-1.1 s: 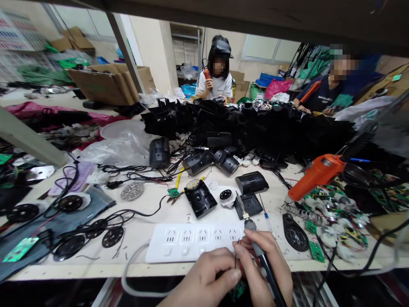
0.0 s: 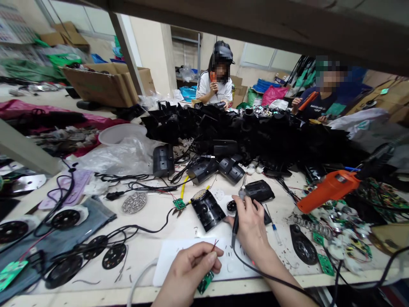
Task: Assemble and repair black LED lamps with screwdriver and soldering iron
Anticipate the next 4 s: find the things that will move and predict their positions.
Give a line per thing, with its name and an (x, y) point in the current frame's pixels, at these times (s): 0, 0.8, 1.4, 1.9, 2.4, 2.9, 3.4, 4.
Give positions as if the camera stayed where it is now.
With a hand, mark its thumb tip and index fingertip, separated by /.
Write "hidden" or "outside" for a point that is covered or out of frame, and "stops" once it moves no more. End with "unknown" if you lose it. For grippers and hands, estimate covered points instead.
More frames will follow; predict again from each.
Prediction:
soldering iron: (237, 218) (261, 235) (249, 244) (245, 243) (244, 245) (248, 255) (324, 287) outside
green circuit board with thin wires: (205, 282) (218, 264) (225, 278) hidden hidden hidden hidden (221, 295)
round black and white LED module: (232, 206) (242, 232) (232, 227) (230, 226) (232, 225) (232, 230) stops
left hand: (218, 250)/(220, 256) (235, 237)/(232, 243) (241, 247)/(234, 256) (240, 264)/(239, 286) (229, 255)/(233, 266) (222, 263)/(230, 263) (230, 257)/(232, 260) (239, 258)/(229, 256)
right hand: (234, 211)/(231, 197) (247, 245)/(242, 219) (243, 237)/(235, 229) (240, 242)/(230, 231) (241, 244)/(228, 234) (245, 261)/(231, 251) (319, 286)/(301, 260) (342, 286)/(332, 276)

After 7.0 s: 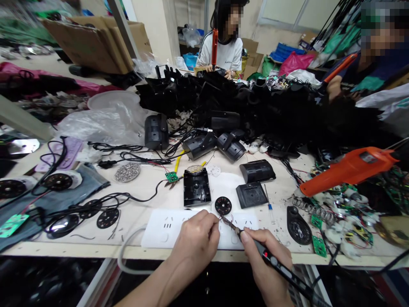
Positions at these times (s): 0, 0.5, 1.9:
soldering iron: (262, 252) (268, 261) (263, 258)
right hand: (245, 235)/(245, 237) (252, 243)/(250, 242) (245, 239)/(243, 240)

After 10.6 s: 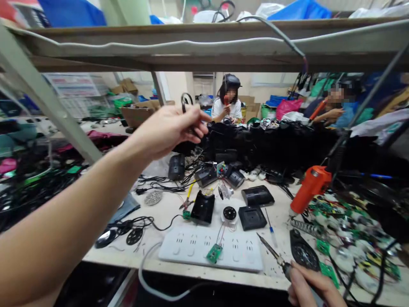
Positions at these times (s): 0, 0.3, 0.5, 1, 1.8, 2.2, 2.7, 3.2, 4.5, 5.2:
soldering iron: hidden (290, 259) (276, 249) (233, 247) (220, 245) (219, 244) (219, 245) (220, 242) (225, 242) (226, 240)
black power cord with small circuit board and lamp module: (197, 136) (199, 176) (186, 213) (189, 225) (190, 228) (192, 231) (207, 225) (207, 222) stops
left hand: (196, 109)/(207, 121) (192, 169)/(194, 169) (176, 187)/(181, 185) (159, 214)/(167, 215) (164, 238)/(168, 241) (157, 245)/(167, 248) (199, 235)/(208, 227) (202, 226)/(204, 227) (207, 227)/(208, 232) (204, 225)/(205, 231)

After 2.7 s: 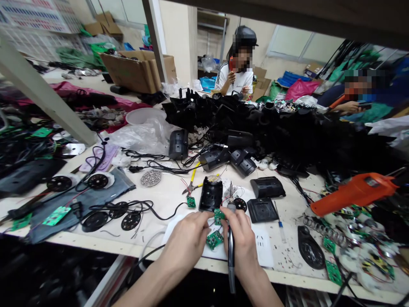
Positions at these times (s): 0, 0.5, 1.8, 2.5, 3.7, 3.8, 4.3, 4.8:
soldering iron: (231, 241) (233, 239) (243, 244) (244, 243) (280, 253) (295, 258) (300, 272) (299, 260)
black power cord with small circuit board and lamp module: (216, 217) (218, 216) (222, 215) (221, 214) (254, 221) (265, 226) (274, 239) (258, 192)
left hand: (207, 228)/(216, 218) (214, 221)/(214, 220) (218, 222)/(218, 225) (215, 219)/(215, 225) (258, 231)/(246, 230) (270, 239)/(256, 237) (280, 256)/(267, 254) (268, 205)/(254, 201)
right hand: (228, 222)/(221, 207) (228, 219)/(222, 206) (232, 223)/(229, 211) (235, 222)/(231, 211) (267, 228)/(267, 217) (278, 233)/(280, 221) (287, 246)/(286, 234) (284, 233)/(284, 222)

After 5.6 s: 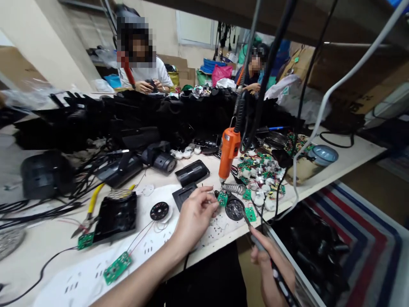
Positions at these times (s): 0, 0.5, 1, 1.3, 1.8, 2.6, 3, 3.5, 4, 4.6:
soldering iron: (272, 264) (279, 258) (275, 257) (274, 255) (275, 254) (276, 254) (274, 254) (271, 254) (269, 259) (268, 258)
black power cord with small circuit board and lamp module: (222, 199) (214, 196) stops
left hand: (217, 204)/(217, 209) (226, 213)/(229, 218) (228, 214)/(231, 218) (228, 214)/(232, 219) (227, 216)/(230, 220) stops
right hand: (261, 250)/(252, 231) (265, 237)/(258, 229) (260, 238)/(253, 230) (258, 239)/(252, 230) (260, 234)/(252, 231) (261, 234)/(252, 231) (261, 233)/(252, 231) (258, 235)/(251, 231) (255, 238)/(252, 232) (254, 238)/(255, 240)

